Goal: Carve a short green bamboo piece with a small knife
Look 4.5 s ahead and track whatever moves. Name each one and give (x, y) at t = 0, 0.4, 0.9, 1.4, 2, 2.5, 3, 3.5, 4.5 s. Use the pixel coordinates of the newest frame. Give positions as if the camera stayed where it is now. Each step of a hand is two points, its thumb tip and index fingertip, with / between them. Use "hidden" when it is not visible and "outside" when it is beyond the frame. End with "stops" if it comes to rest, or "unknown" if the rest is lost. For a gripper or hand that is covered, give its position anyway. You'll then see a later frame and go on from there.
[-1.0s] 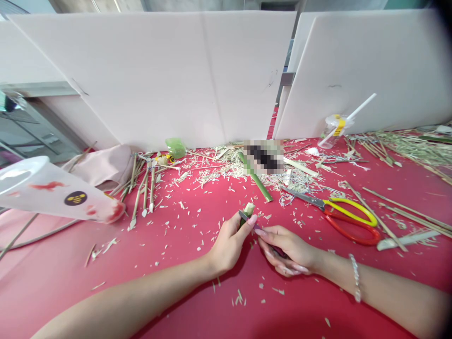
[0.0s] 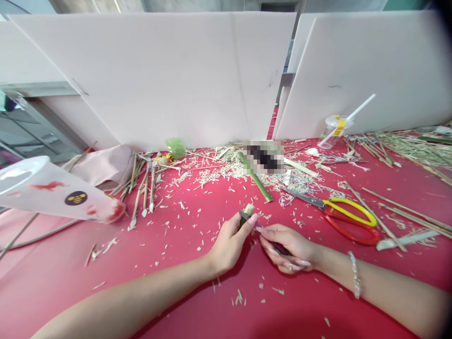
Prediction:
short green bamboo piece: (246, 216) (246, 216) (245, 219) (246, 218) (246, 218) (246, 218) (250, 219) (254, 226) (249, 217)
small purple-handled knife: (266, 236) (267, 236) (265, 235) (267, 235) (267, 235) (267, 234) (277, 216) stops
left hand: (256, 216)/(255, 207) (259, 216)/(257, 226) (257, 217)/(248, 231) unknown
right hand: (260, 228)/(269, 252) (260, 227)/(268, 250) (259, 226)/(266, 249) (261, 227)/(270, 249) (261, 226)/(268, 247) (260, 222)/(266, 247) (268, 210)/(270, 225) (261, 219)/(265, 232) (264, 215)/(268, 231)

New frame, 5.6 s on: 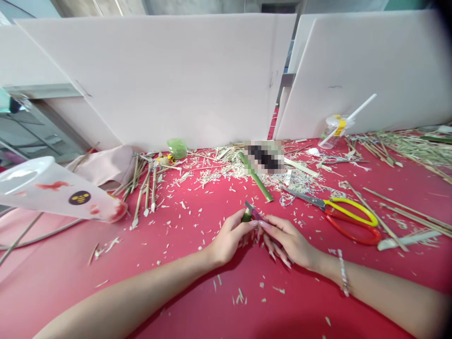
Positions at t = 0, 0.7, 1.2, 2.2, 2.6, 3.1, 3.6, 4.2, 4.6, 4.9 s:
right hand: (261, 222)/(260, 233) (258, 225)/(261, 243) (258, 224)/(262, 242) (259, 223)/(262, 243) (259, 224)/(264, 245) (258, 224)/(263, 245) (258, 224)/(265, 248) (259, 224)/(266, 246) (258, 225)/(265, 248) (259, 225)/(263, 245)

